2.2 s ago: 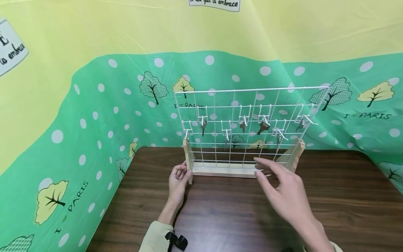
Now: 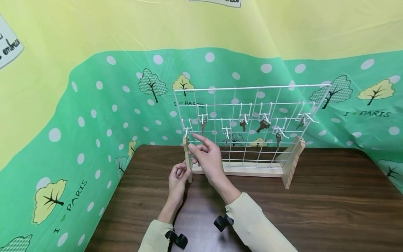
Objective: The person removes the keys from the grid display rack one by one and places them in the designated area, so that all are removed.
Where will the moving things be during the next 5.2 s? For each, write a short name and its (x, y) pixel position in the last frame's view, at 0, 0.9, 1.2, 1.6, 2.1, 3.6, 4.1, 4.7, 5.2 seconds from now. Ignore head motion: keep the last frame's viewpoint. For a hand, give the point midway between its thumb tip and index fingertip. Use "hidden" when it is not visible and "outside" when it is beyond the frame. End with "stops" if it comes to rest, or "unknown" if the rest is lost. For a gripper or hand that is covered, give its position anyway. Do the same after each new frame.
silver key with ring: (188, 139) (187, 141) (186, 145) (185, 149) (187, 152) (199, 184) (201, 194) (199, 200) (200, 203)
right hand: (196, 140) (190, 142) (191, 143) (191, 143) (190, 144) (204, 177) (206, 187) (205, 193) (206, 197)

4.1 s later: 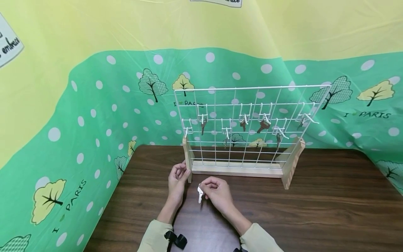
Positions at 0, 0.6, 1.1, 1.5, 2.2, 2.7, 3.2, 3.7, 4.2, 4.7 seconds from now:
silver key with ring: (200, 194) (199, 200) (200, 204) stops
right hand: (206, 188) (205, 193) (205, 197) (206, 197) (207, 201) (202, 205) (201, 205) (202, 202) (203, 200) (206, 193)

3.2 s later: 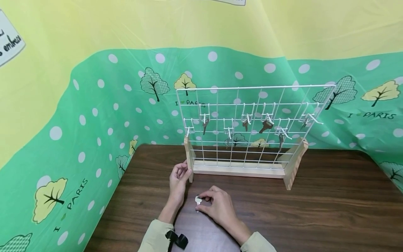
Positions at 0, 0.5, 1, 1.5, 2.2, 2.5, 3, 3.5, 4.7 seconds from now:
silver key with ring: (205, 125) (205, 125) (205, 125) (205, 125) (205, 125) (205, 125) (205, 125) (205, 125) (200, 138)
right hand: (203, 205) (203, 202) (205, 200) (207, 194) (206, 172) (206, 157) (210, 138) (206, 132) (203, 136)

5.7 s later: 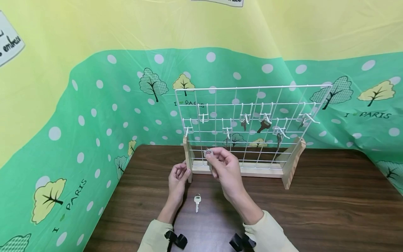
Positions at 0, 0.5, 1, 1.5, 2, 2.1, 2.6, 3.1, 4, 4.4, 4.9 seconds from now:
silver key with ring: (208, 159) (210, 168) (210, 180) (210, 189) (208, 196) (207, 197) (207, 198) (206, 201) stops
right hand: (212, 156) (214, 164) (214, 174) (215, 185) (213, 192) (212, 192) (213, 194) (213, 197) stops

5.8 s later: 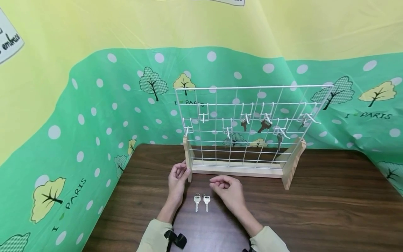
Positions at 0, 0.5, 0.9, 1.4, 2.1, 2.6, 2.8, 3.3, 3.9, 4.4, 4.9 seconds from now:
silver key with ring: (227, 139) (227, 139) (227, 139) (227, 139) (227, 139) (227, 139) (229, 139) (227, 143) (226, 147) (227, 150) (228, 161)
right hand: (217, 184) (223, 173) (228, 164) (233, 149) (232, 138) (233, 136) (233, 136) (234, 139) (233, 141) (235, 145) (237, 158)

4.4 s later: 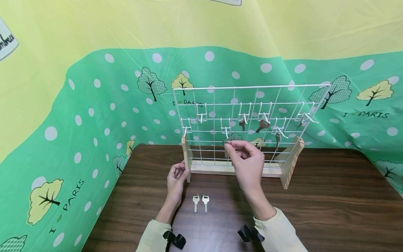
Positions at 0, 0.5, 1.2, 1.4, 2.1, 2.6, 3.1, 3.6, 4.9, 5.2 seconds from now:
silver key with ring: (226, 150) (227, 161) (223, 177) (222, 180) (220, 188) (218, 196) (216, 199) (216, 201) stops
right hand: (233, 145) (235, 158) (231, 174) (231, 177) (228, 184) (225, 190) (224, 194) stops

